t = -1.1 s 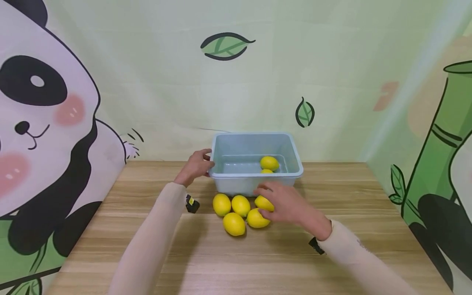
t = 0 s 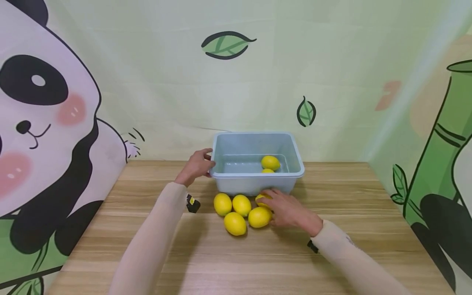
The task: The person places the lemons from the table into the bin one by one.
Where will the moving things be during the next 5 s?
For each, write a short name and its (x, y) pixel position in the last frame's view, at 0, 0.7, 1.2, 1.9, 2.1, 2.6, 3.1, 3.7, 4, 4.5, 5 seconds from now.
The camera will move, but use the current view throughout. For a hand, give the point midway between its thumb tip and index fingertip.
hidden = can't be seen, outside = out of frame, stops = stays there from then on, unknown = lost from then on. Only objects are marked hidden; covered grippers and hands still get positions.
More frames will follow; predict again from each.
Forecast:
yellow lemon: (264, 202) (270, 210) (272, 212) (273, 207) (273, 206) (272, 201) (273, 188) (270, 169) (268, 159) (262, 140) (259, 138)
right hand: (259, 207) (263, 207) (263, 209) (263, 204) (263, 203) (260, 198) (262, 186) (259, 168) (257, 158) (252, 143) (250, 142)

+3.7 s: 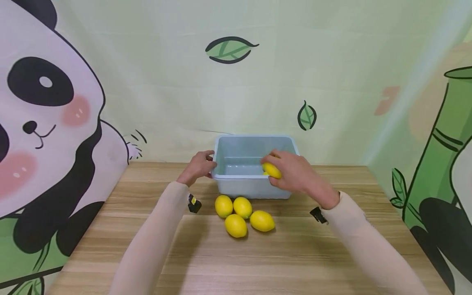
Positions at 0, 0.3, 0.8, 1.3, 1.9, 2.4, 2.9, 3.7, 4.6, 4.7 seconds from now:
yellow lemon: (272, 170) (270, 160) (264, 142) (261, 140) (260, 139) (260, 146) (244, 172) stops
right hand: (261, 170) (259, 160) (253, 145) (252, 144) (251, 145) (250, 149) (251, 150) (269, 150) (288, 153) (290, 152)

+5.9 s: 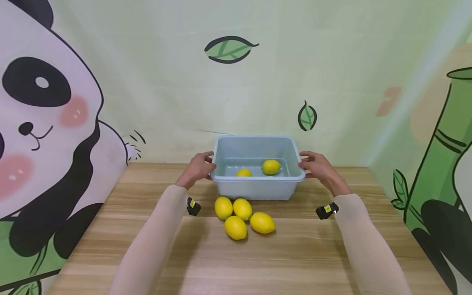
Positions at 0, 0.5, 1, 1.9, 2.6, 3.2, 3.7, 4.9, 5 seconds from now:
left hand: (215, 158) (215, 158) (212, 155) (226, 181) (238, 214) (240, 224) (240, 232) (235, 227) (235, 225)

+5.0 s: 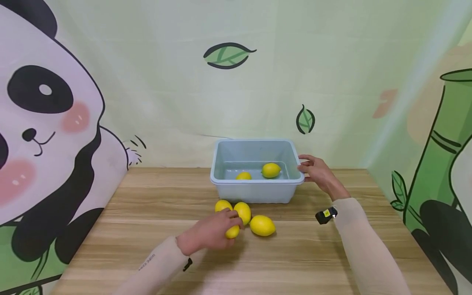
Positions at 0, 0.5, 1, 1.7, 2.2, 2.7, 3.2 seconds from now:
yellow lemon: (232, 231) (233, 212) (235, 190) (235, 162) (237, 152) (238, 146) (239, 146)
left hand: (235, 228) (236, 210) (237, 191) (238, 164) (239, 155) (240, 150) (241, 150)

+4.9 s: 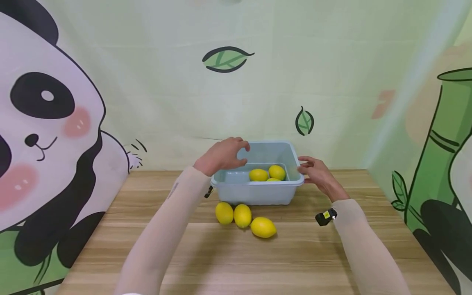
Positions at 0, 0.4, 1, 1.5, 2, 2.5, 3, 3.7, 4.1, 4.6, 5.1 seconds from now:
left hand: (244, 156) (245, 163) (243, 175) (248, 189) (259, 205) (268, 217) (271, 221) stops

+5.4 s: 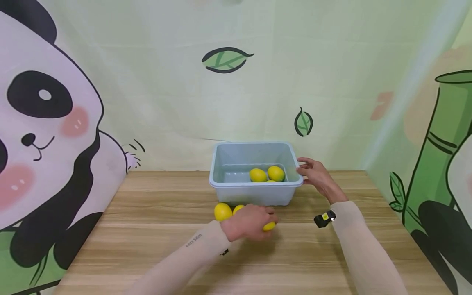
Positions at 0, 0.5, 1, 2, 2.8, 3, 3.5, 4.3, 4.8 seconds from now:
yellow lemon: (268, 225) (263, 214) (256, 198) (247, 162) (245, 151) (243, 150) (238, 153) (241, 177) (241, 177)
left hand: (268, 222) (264, 211) (257, 197) (250, 165) (246, 155) (245, 154) (243, 156) (241, 159) (239, 160)

